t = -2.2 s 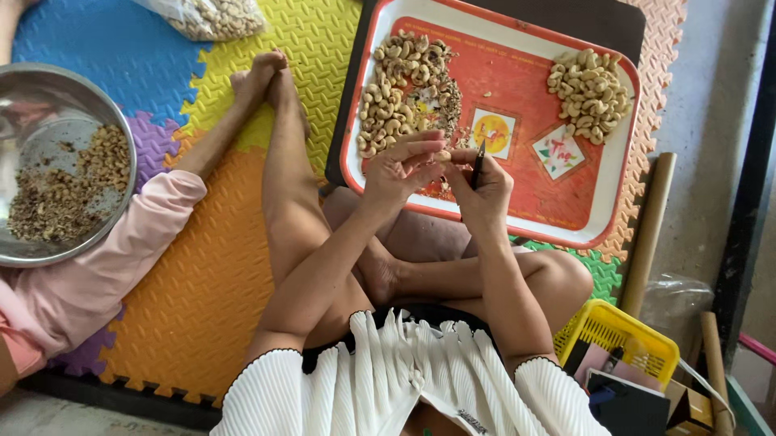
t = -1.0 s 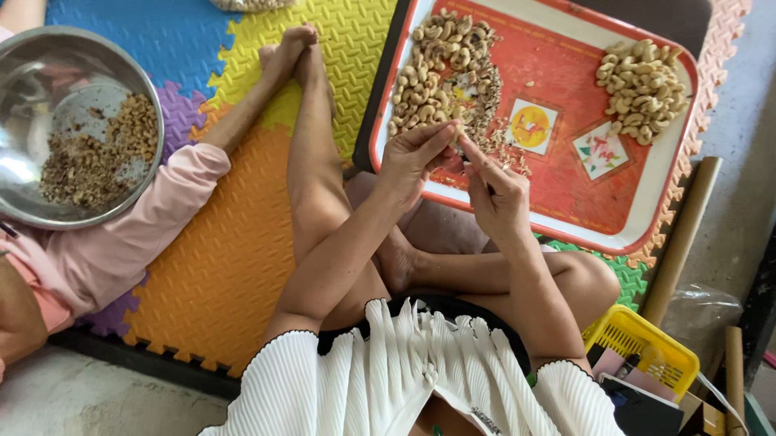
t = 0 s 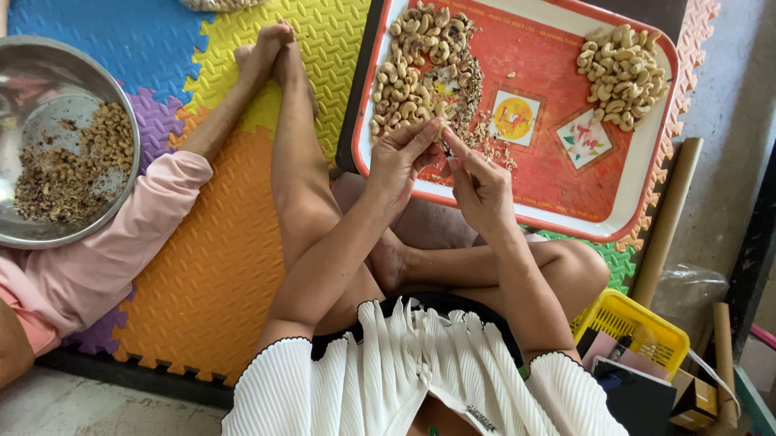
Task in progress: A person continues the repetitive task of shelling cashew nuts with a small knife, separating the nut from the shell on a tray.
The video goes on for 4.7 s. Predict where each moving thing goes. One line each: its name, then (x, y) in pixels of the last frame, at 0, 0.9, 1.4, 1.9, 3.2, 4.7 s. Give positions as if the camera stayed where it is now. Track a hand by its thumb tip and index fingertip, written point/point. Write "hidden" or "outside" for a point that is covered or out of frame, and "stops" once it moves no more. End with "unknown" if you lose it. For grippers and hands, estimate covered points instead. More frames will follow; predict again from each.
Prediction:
right hand: (456, 160)/(447, 132) (458, 154)/(449, 130) (458, 160)/(458, 125) (462, 156)/(455, 126) (459, 152)/(453, 126) (456, 151)/(454, 117)

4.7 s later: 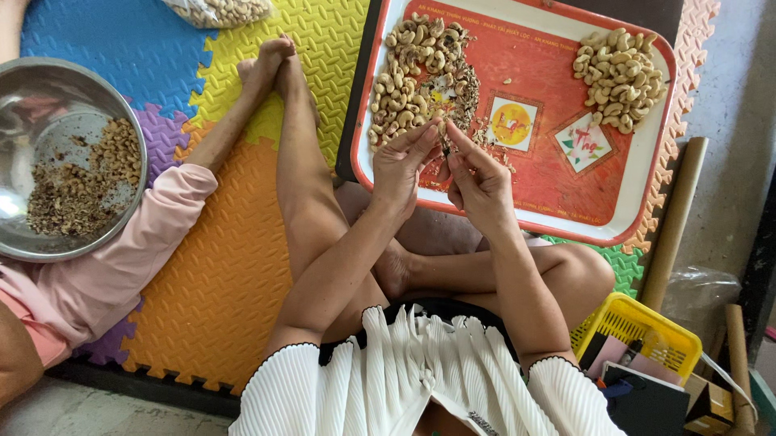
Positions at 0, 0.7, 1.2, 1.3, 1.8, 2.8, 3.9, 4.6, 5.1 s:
small black-handled knife: (447, 150) (457, 147) (449, 153) (449, 153) (463, 152) (473, 165) (473, 176) (507, 166) (559, 210)
cashew nut: (440, 125) (443, 128) (442, 128) (442, 128) (447, 130) (450, 136) (449, 134) (454, 132) (576, 51)
left hand: (436, 130)/(435, 119) (435, 132)/(435, 121) (436, 131)/(434, 119) (436, 132)/(433, 120) (440, 135)/(441, 123) (442, 139)/(447, 127) (443, 141)/(447, 120) (452, 142)/(455, 127) (571, 53)/(572, 52)
right hand: (453, 159)/(450, 127) (463, 152)/(460, 122) (453, 161)/(454, 125) (454, 159)/(453, 127) (468, 155)/(466, 123) (478, 159)/(474, 129) (480, 167)/(469, 141) (496, 169)/(506, 139) (559, 218)/(557, 189)

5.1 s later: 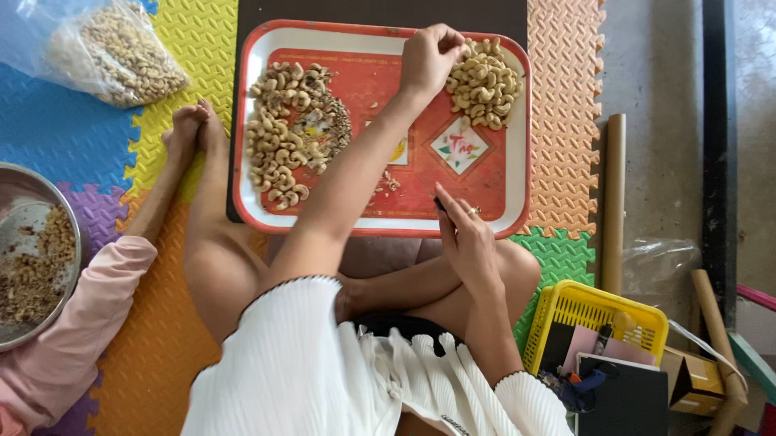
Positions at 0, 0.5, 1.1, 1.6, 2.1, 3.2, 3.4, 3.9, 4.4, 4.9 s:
small black-handled knife: (440, 206) (423, 198) (401, 187) (384, 169) (357, 173) (370, 174) (372, 174) (371, 177) (379, 176) (387, 174)
cashew nut: hidden hidden hidden (355, 135) (358, 146) (365, 154) (371, 152) (369, 154) (371, 156) (371, 164)
right hand: (441, 214)/(436, 184) (472, 206)/(462, 181) (406, 195)/(398, 168) (392, 179)/(383, 149) (359, 178)/(348, 149) (374, 179)/(356, 156) (377, 178)/(366, 151) (375, 182)/(365, 153) (379, 183)/(365, 159) (392, 180)/(385, 161)

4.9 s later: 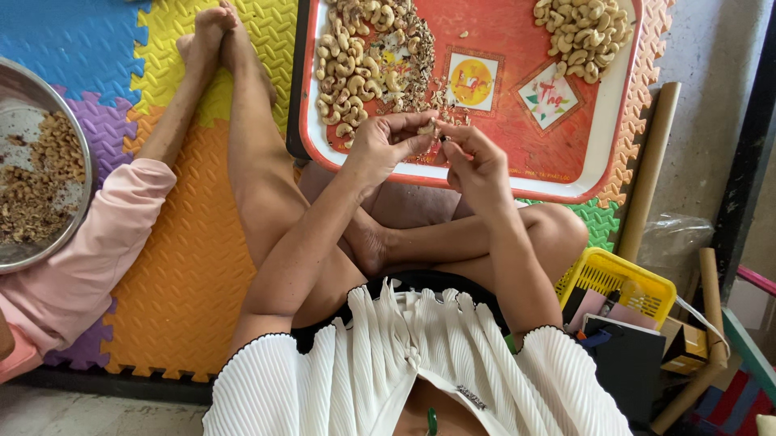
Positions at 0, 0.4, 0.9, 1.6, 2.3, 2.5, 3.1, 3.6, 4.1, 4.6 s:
small black-handled knife: (443, 139) (448, 136) (440, 139) (442, 140) (445, 133) (452, 129) (451, 127) (433, 139) (432, 144) (432, 153)
cashew nut: (427, 128) (429, 123) (424, 125) (428, 124) (429, 127) (430, 123) (420, 112) (421, 112) (420, 115) (422, 124)
left hand: (437, 135)/(435, 110) (432, 132)/(427, 115) (433, 133)/(426, 117) (430, 130)/(431, 114) (427, 130)/(427, 113) (428, 127)/(430, 107) (419, 117)/(418, 99) (416, 115)/(417, 100) (417, 116)/(419, 104) (419, 121)/(425, 111)
right hand: (448, 145)/(441, 124) (451, 146)/(447, 113) (441, 145)/(437, 116) (446, 151)/(446, 112) (444, 142)/(440, 115) (453, 138)/(446, 116) (456, 136)/(451, 104) (436, 149)/(432, 118) (435, 152)/(428, 124) (438, 160)/(434, 118)

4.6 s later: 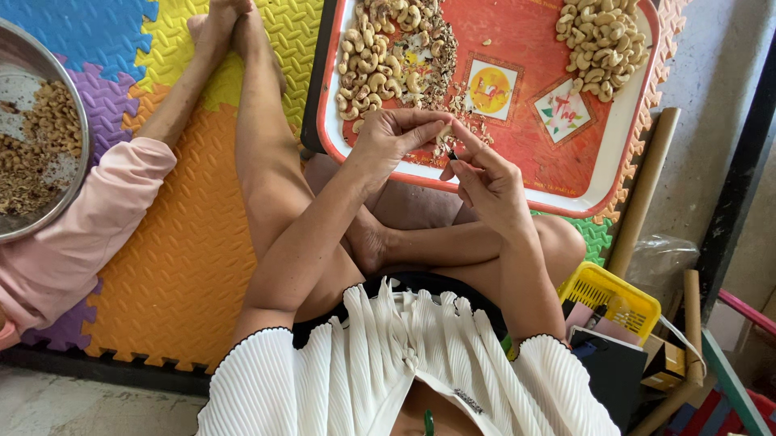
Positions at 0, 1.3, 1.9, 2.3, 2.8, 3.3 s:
small black-handled knife: (452, 156) hidden hidden hidden (462, 122) (455, 131)
cashew nut: (445, 127) (439, 129) (436, 127) (435, 120) (431, 107) (425, 102)
left hand: (442, 123)/(448, 114) (439, 121)/(442, 112) (434, 116)/(436, 107) (432, 113)/(433, 101) (426, 106)/(428, 88) (418, 99)/(422, 86)
right hand: (457, 164)/(457, 122) (452, 152)/(445, 121) (451, 145)/(445, 114) (447, 134)/(443, 106) (466, 128)/(467, 94) (455, 141)/(458, 101)

